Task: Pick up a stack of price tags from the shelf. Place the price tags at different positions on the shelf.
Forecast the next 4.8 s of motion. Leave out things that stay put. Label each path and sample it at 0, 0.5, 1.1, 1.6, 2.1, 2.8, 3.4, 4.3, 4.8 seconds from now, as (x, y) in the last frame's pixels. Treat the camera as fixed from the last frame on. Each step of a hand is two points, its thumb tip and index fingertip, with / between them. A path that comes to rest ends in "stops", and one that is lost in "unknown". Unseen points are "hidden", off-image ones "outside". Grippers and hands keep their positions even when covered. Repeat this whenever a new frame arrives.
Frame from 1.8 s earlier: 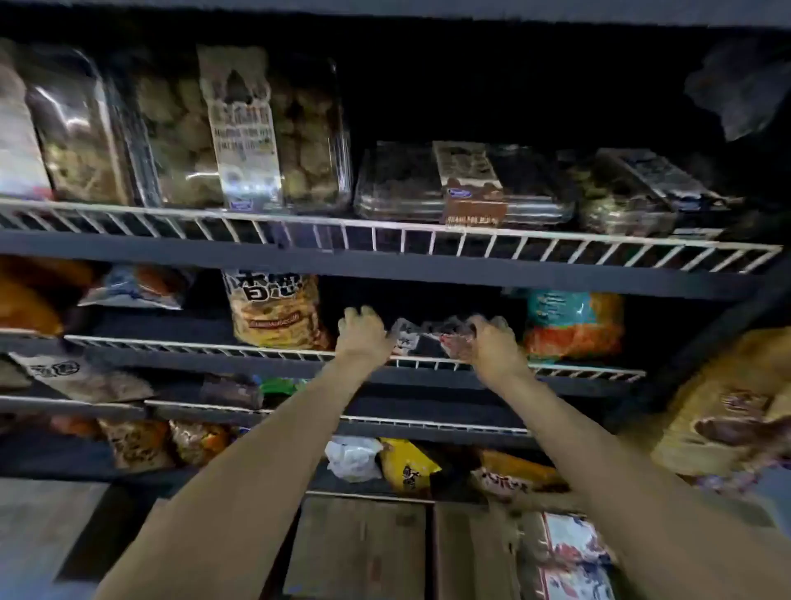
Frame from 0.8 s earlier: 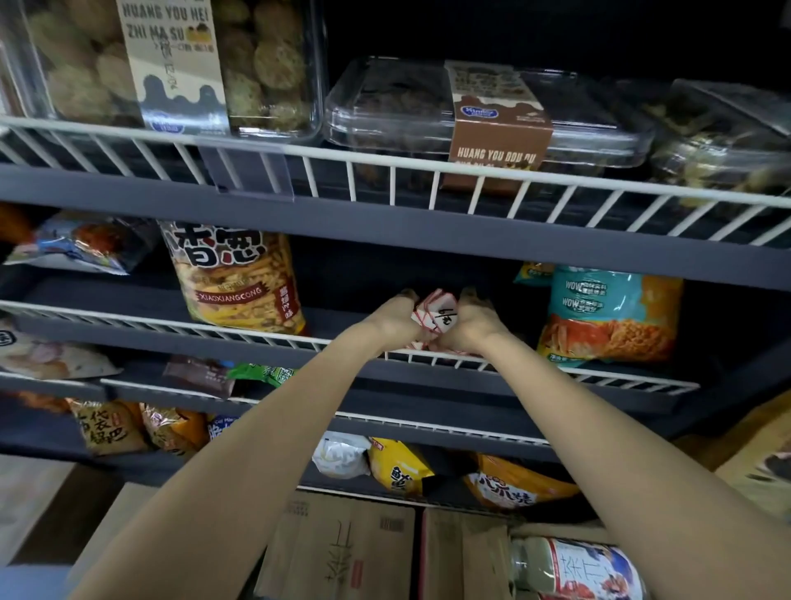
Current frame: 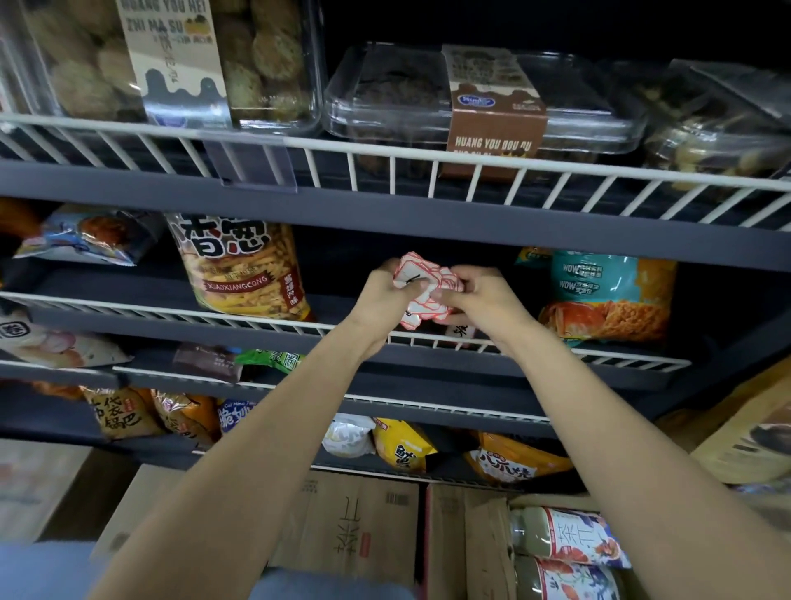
stack of red-bordered price tags: (425, 291) (387, 315) (386, 317) (370, 331) hidden hidden hidden hidden hidden
left hand: (426, 284)/(428, 274) (385, 307)/(382, 296) (381, 307)/(370, 303) (362, 327)/(357, 309) unknown
right hand: (432, 298)/(430, 283) (400, 291)/(401, 303) (459, 330)/(470, 313) (413, 320)/(397, 312) unknown

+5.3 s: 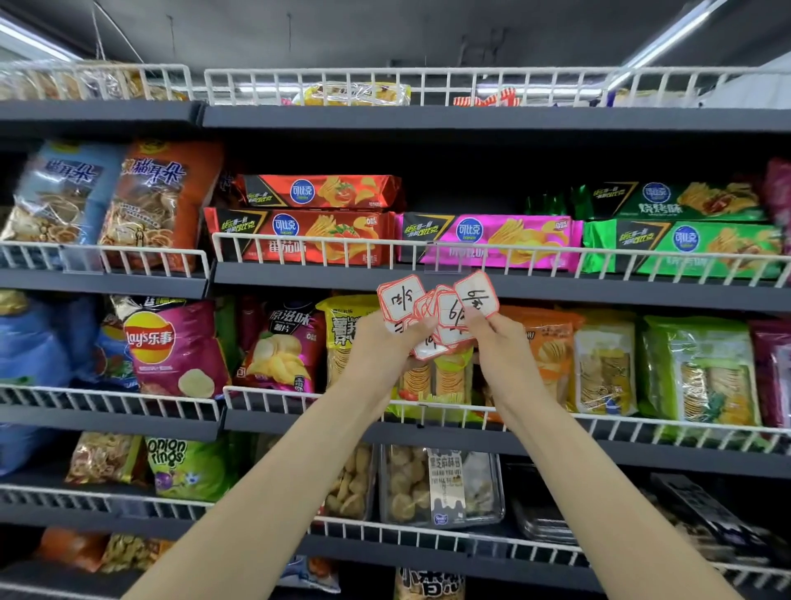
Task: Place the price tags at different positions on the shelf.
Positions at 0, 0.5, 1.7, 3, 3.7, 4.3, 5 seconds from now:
stack of red-bordered price tags: (430, 319) (427, 321) (413, 317) (418, 322) (408, 320) (402, 314) (401, 317)
left hand: (436, 321)/(435, 311) (432, 323)/(430, 313) (424, 320)/(417, 309) (423, 330)/(421, 315) (413, 325)/(409, 310) (409, 315)/(403, 301) (411, 317)/(402, 301)
right hand: (467, 307)/(448, 330) (485, 313)/(473, 313) (484, 303)/(461, 306) (463, 320)/(460, 324) (469, 308)/(452, 308) (450, 293)/(463, 308) (425, 316)/(428, 324)

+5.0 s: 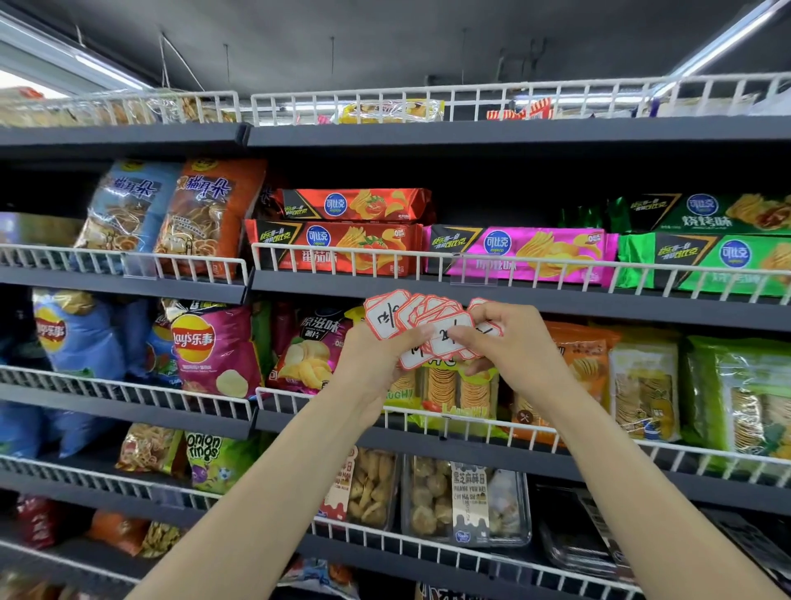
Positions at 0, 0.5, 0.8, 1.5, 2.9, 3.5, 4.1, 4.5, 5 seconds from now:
stack of red-bordered price tags: (424, 327) (408, 323) (396, 316) (406, 312) (399, 303) (419, 317) (415, 314) (420, 315) (425, 314)
left hand: (433, 327)/(425, 311) (407, 318)/(403, 305) (391, 310)/(393, 297) (415, 307)/(408, 288) (418, 316)/(406, 291) (421, 311)/(419, 294) (416, 308)/(411, 290) (423, 313)/(419, 295) (426, 316)/(418, 296)
right hand: (447, 327)/(450, 335) (431, 329)/(439, 314) (453, 319)/(457, 300) (440, 316)/(439, 329) (482, 301)/(460, 305) (439, 328)/(447, 317) (452, 327)/(461, 323) (457, 325)/(462, 329) (468, 321)/(479, 324)

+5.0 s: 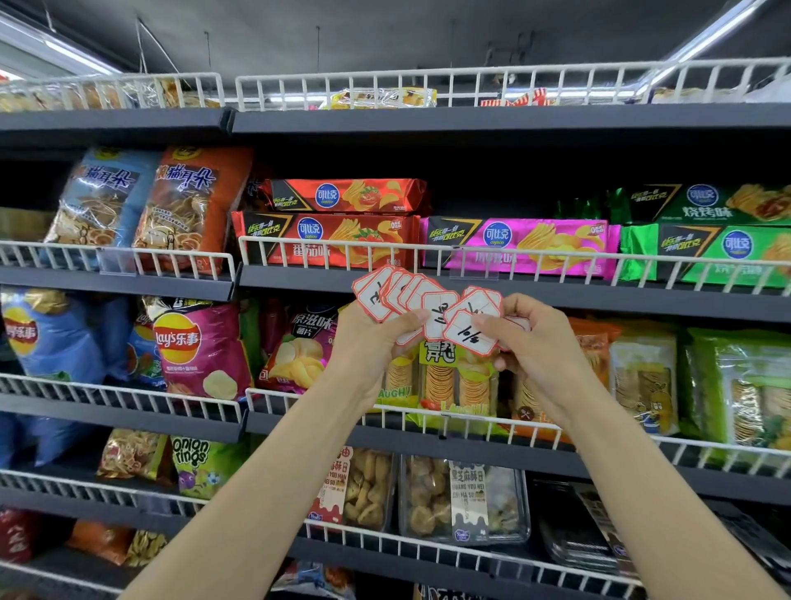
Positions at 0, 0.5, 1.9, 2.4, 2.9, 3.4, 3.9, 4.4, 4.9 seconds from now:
stack of red-bordered price tags: (426, 310) (438, 317) (448, 320) (448, 319) (447, 321) (448, 320) (454, 324) (447, 317) (448, 315)
left hand: (427, 313)/(419, 291) (413, 295)/(432, 294) (439, 327)/(436, 297) (421, 321)/(421, 295) (428, 317)/(433, 289) (429, 312)/(428, 292) (438, 313)/(455, 301) (421, 312)/(428, 291) (433, 312)/(437, 288)
right hand: (472, 318)/(483, 320) (465, 322)/(483, 311) (467, 323)/(472, 311) (485, 322)/(488, 305) (466, 329)/(467, 313) (469, 327)/(471, 315) (463, 328)/(466, 324) (481, 324)/(479, 314) (473, 323)/(470, 315)

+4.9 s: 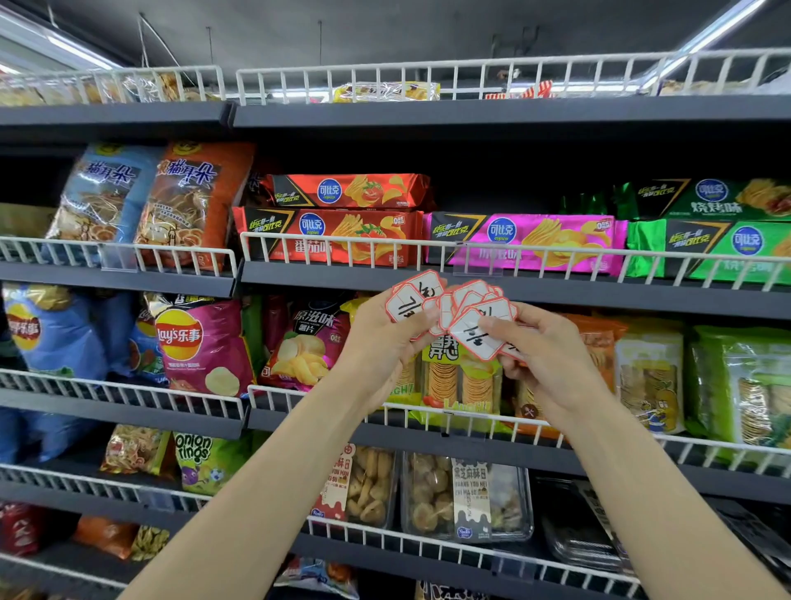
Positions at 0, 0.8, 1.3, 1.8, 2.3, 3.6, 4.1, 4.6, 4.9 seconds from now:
stack of red-bordered price tags: (452, 312) (461, 312) (450, 314) (446, 310) (427, 304) (460, 277) (446, 251) (447, 279) (457, 283)
price tag marked 12: hidden hidden hidden hidden hidden (479, 290) (477, 258) (518, 230) (503, 255)
price tag marked 20: hidden hidden hidden hidden (454, 320) (495, 232) (480, 257) (465, 283) (477, 287)
left hand: (436, 308)/(441, 285) (427, 299)/(445, 283) (446, 303)/(440, 280) (446, 297)/(441, 275) (436, 303)/(432, 285) (466, 275)/(463, 270) (460, 247)/(456, 234) (454, 274)/(453, 268) (466, 281)/(467, 269)
right hand: (478, 320)/(475, 312) (491, 317)/(488, 308) (473, 319)/(470, 302) (447, 321)/(494, 228) (479, 313)/(478, 316) (509, 220)/(510, 222) (480, 241)/(494, 259) (514, 224)/(526, 248) (495, 250)/(498, 243)

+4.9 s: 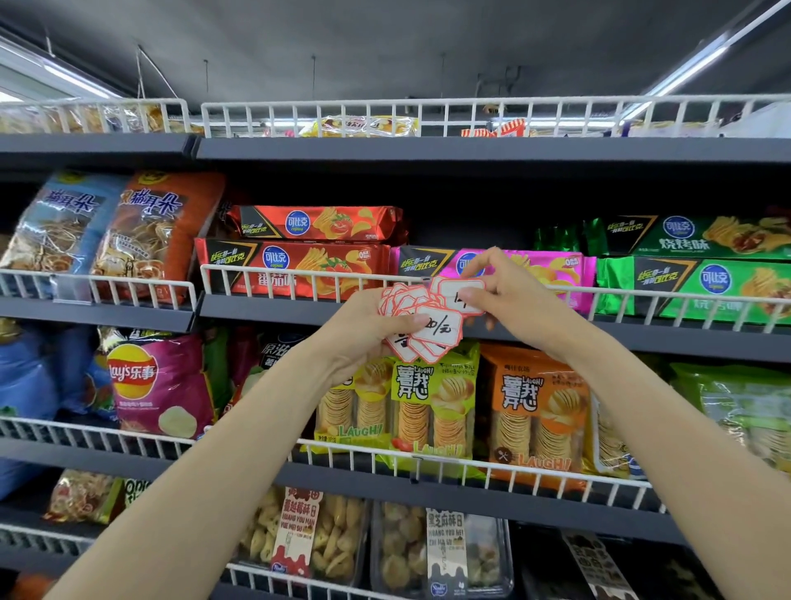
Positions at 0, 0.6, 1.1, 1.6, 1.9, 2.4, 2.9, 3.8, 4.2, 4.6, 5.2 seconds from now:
stack of red-bordered price tags: (420, 322) (427, 326) (429, 349) (415, 363) (415, 364) (416, 361) (415, 357) (112, 384) outside outside outside
price tag marked 12: (462, 296) (480, 260) (456, 266) (442, 285) (445, 291) (446, 299) (446, 296) (386, 308) hidden hidden hidden
price tag marked 20: (440, 327) (443, 333) (441, 360) (425, 377) (426, 377) (427, 376) (424, 372) (151, 379) outside outside (31, 321)
left hand: (428, 320)/(431, 307) (430, 324)/(427, 297) (430, 348)/(424, 280) (414, 360)/(422, 288) (414, 359)/(422, 286) (418, 360)/(424, 286) (417, 353)/(425, 281) (126, 365)/(151, 348) outside outside outside
right hand: (459, 288)/(462, 280) (484, 252)/(475, 244) (464, 247)/(455, 247) (447, 261)/(443, 261) (450, 272)/(448, 261) (459, 280)/(453, 278) (459, 280)/(452, 268) (148, 360)/(152, 365) outside outside (31, 319)/(40, 295)

